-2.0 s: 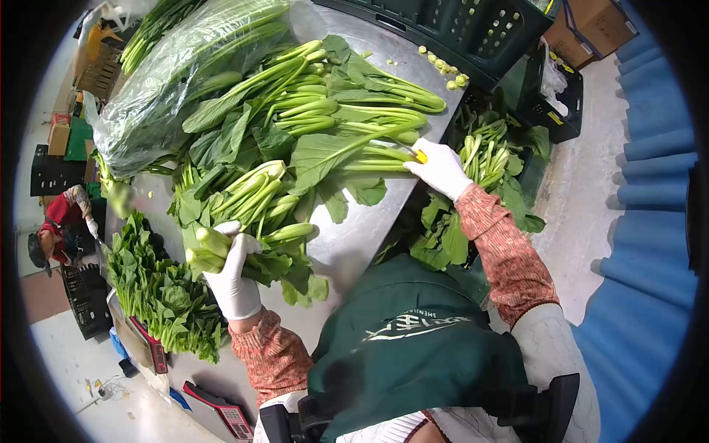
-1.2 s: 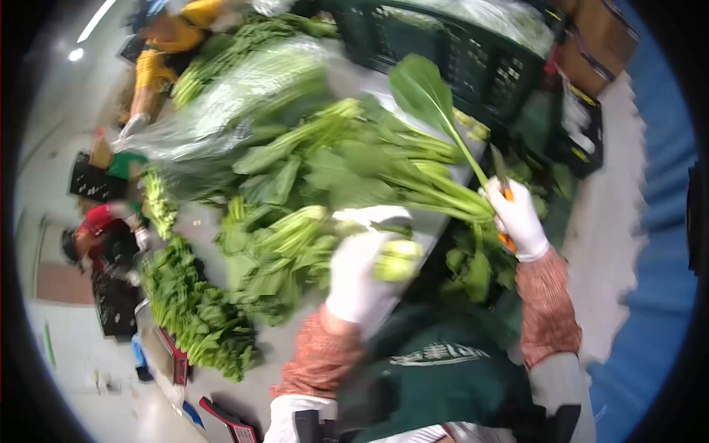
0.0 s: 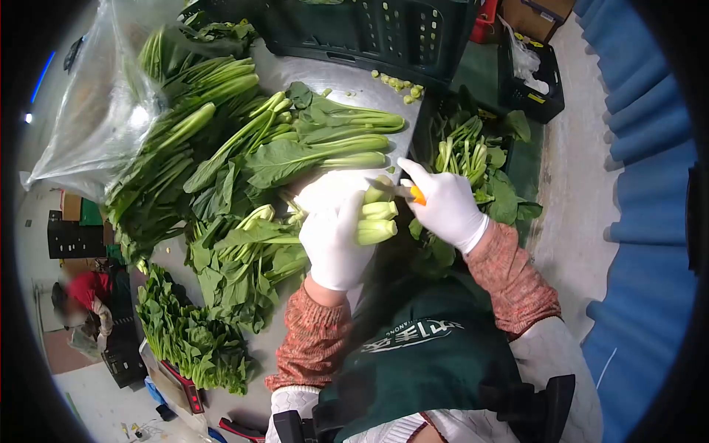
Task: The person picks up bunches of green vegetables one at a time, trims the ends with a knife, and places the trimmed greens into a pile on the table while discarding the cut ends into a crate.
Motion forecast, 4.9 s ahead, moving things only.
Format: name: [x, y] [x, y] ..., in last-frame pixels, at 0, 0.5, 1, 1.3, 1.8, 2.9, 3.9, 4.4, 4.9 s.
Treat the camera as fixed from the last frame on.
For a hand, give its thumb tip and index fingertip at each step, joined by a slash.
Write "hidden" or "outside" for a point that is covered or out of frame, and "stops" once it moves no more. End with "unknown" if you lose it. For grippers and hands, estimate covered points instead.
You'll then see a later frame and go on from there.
orange-handled knife: [410, 193] [420, 185] [458, 159] [425, 161] [396, 158] [365, 205] [441, 210] [463, 238] [517, 175]
bunch of leafy greens: [360, 221] [369, 203] [297, 207] [305, 215] [272, 255] [265, 235] [319, 220] [324, 219] [331, 219]
leafy green stalk: [363, 194] [381, 177] [295, 177] [296, 187] hidden hidden hidden hidden hidden
left hand: [373, 218]/[365, 192] [382, 196]/[378, 174] [239, 181]/[243, 170] [240, 195]/[248, 184] [217, 238]/[215, 216] [209, 247]/[215, 227] [283, 199]/[275, 176] [296, 190]/[299, 173] [282, 200]/[286, 181]
right hand: [414, 191]/[408, 166] [413, 188]/[402, 160] [442, 161]/[447, 135] [410, 168]/[408, 154] [383, 164]/[380, 158] [343, 221]/[337, 207] [484, 191]/[435, 175] [531, 193]/[491, 178] [487, 180]/[462, 167]

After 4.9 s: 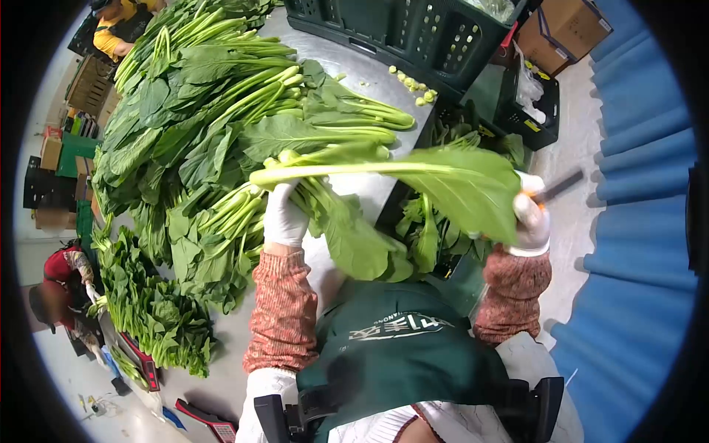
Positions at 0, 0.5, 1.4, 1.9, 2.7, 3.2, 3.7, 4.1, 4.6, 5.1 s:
orange-handled knife: [541, 197] [495, 202] [401, 127] [509, 103] [459, 195] [500, 183] [517, 198] [489, 205] [502, 175] [467, 190]
bunch of leafy greens: [338, 205] [338, 222] [256, 241] [325, 231] [381, 220] [401, 217] [416, 219] [412, 226] [228, 300] [247, 386]
leafy green stalk: [327, 135] [327, 135] [324, 118] [384, 62] [382, 175] [408, 176] [431, 180] [426, 189] [197, 261] hidden
left hand: [291, 176]/[296, 157] [244, 198]/[249, 169] [263, 239]/[256, 204] [360, 233]/[353, 200] [410, 229]/[421, 202] [430, 228]/[443, 197] [447, 244]/[462, 218] [432, 239]/[444, 208] [151, 354]/[130, 313] [198, 411]/[190, 387]
right hand: [515, 196]/[492, 180] [460, 207]/[468, 221] [384, 120]/[387, 121] [493, 79]/[482, 93] [452, 186]/[453, 166] [472, 182]/[465, 176] [489, 194]/[487, 179] [468, 210]/[479, 197] [484, 178]/[482, 155] [448, 191]/[441, 180]

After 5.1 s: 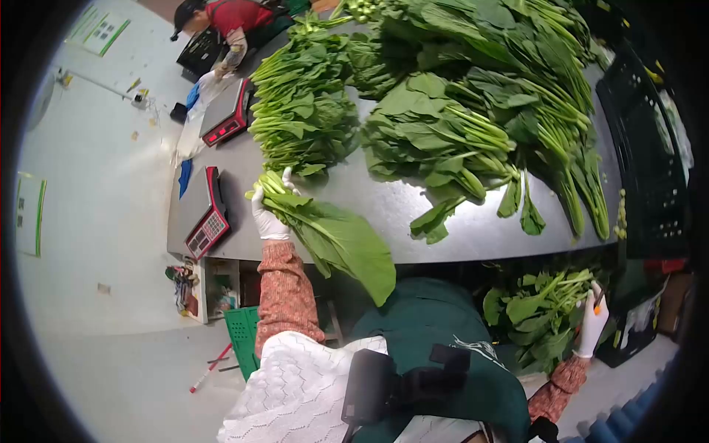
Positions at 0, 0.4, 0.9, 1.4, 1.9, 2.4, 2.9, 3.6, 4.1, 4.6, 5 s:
orange-handled knife: [597, 306] [566, 279] [549, 298] [557, 297] [555, 252] [599, 242] [626, 290] [593, 295] [605, 284] [618, 277] [610, 234]
bunch of leafy greens: [321, 227] [303, 198] [312, 183] [312, 170] [325, 173] stops
leafy green stalk: [565, 188] [565, 188] [565, 188] [565, 188] [565, 188] [569, 185] [595, 205] [569, 222] [574, 222] [535, 160] [517, 159]
left hand: [257, 188]/[276, 169] [251, 176]/[261, 176] [286, 179]/[291, 181] [282, 168]/[288, 171] [428, 187]/[427, 167] [549, 227]/[562, 217] [605, 260]/[623, 251] [594, 254]/[614, 245] [591, 270]/[623, 246] [543, 77]/[546, 80] [512, 74]/[521, 76]
right hand: [591, 293]/[593, 283] [557, 267]/[558, 257] [539, 290]/[543, 282] [548, 288]/[553, 280] [554, 253]/[561, 244] [594, 236]/[597, 235] [620, 273]/[614, 273] [592, 280]/[590, 280] [602, 273]/[610, 266] [614, 269]/[623, 264] [602, 228]/[609, 231]

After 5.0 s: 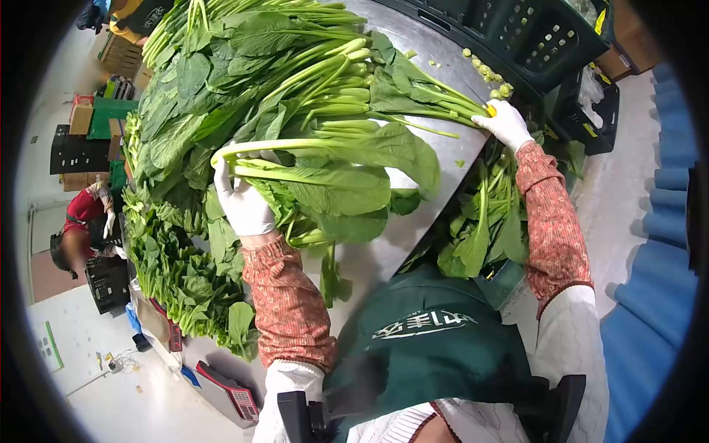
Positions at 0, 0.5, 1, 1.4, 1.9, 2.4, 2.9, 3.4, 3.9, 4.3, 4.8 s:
orange-handled knife: [490, 110] [527, 112] [590, 157] [550, 208] [507, 180] [570, 173] [562, 175] [522, 135] [491, 170] [498, 209] [488, 258]
leafy green stalk: [327, 177] [345, 196] [396, 176] [414, 192] [424, 198] [403, 158] [333, 143] [308, 199] [306, 219] [266, 285] [253, 333]
leafy green stalk: [432, 97] [446, 93] [513, 95] [479, 175] [474, 183] [460, 164] [354, 126] [309, 166] [296, 187] [255, 264] [247, 319]
left hand: [217, 165]/[229, 145] [302, 162]/[313, 147] [473, 183]/[472, 162] [494, 207]/[507, 168] [491, 204]/[501, 175] [492, 196]/[490, 149] [381, 142]/[374, 126] [202, 193]/[218, 170] [211, 257]/[221, 234] [208, 333]/[210, 318] [220, 375]/[223, 373]
right hand: [475, 118]/[487, 106] [502, 105]/[507, 107] [558, 143]/[565, 126] [525, 198]/[529, 171] [505, 183]/[501, 174] [531, 188]/[522, 155] [532, 182]/[537, 169] [506, 144]/[514, 123] [472, 183]/[470, 162] [482, 220]/[478, 203] [474, 232]/[472, 230]

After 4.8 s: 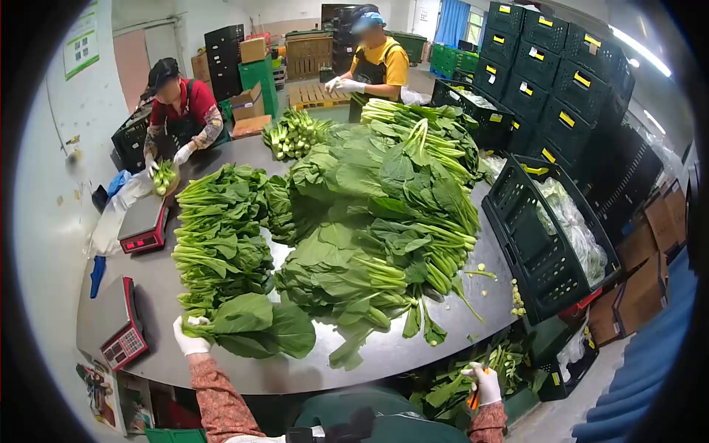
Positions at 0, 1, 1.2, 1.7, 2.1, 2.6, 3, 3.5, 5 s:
orange-handled knife: [474, 385] [452, 353] [446, 318] [404, 278] [457, 302] [453, 326] [442, 328] [427, 306] [420, 320]
leafy green stalk: [249, 327] [236, 311] stops
leafy green stalk: hidden hidden [355, 293] [366, 280] [399, 290] [409, 308] [397, 325] [318, 311] [365, 323]
left hand: [177, 315]/[184, 317] [175, 288]/[183, 293] [212, 273]/[213, 269] [367, 289]/[371, 277] [408, 295]/[416, 279] [428, 311]/[432, 300] [415, 330]/[421, 318] [339, 297]/[337, 295] [381, 307]/[383, 301]
right hand: [477, 364]/[472, 366] [441, 346]/[440, 348] [433, 313]/[431, 311] [394, 282]/[405, 281] [434, 297]/[436, 289] [446, 322]/[444, 316] [426, 329]/[427, 320] [423, 309]/[428, 292] [411, 319]/[414, 312]

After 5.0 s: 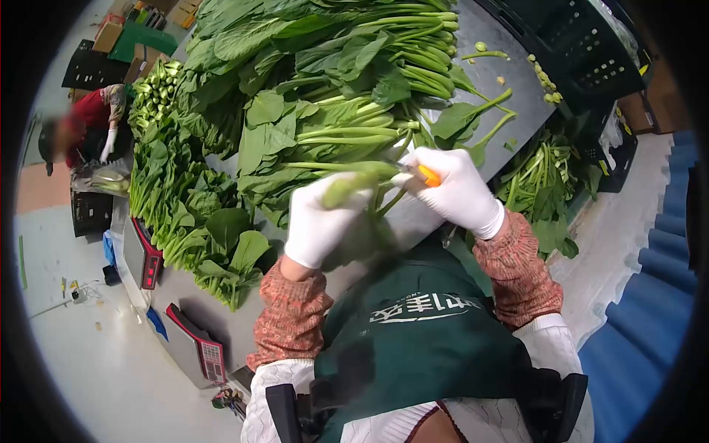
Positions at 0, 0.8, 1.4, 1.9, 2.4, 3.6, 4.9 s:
orange-handled knife: [425, 174] [358, 189] [390, 170] [415, 181] [424, 184] [424, 198] [396, 195]
leafy green stalk: [352, 210] [282, 212] [262, 238] [317, 229] [337, 206] [330, 210] [332, 219]
leafy green stalk: [338, 171] [333, 189] [254, 226] [314, 216] [349, 190] [351, 212] [328, 201]
leafy green stalk: hidden hidden [328, 171] [316, 179] [366, 171] [374, 217] [338, 181]
left hand: [352, 190]/[352, 175] [273, 185]/[277, 179] [200, 222]/[203, 215] [341, 217]/[340, 170] [373, 195]/[370, 161] [374, 235]/[377, 197] [343, 203]/[333, 176]
right hand: [411, 179]/[411, 166] [346, 199]/[339, 183] [390, 179]/[389, 161] [374, 192]/[377, 170] [421, 175]/[418, 134] [395, 226]/[368, 181] [409, 192]/[393, 156]

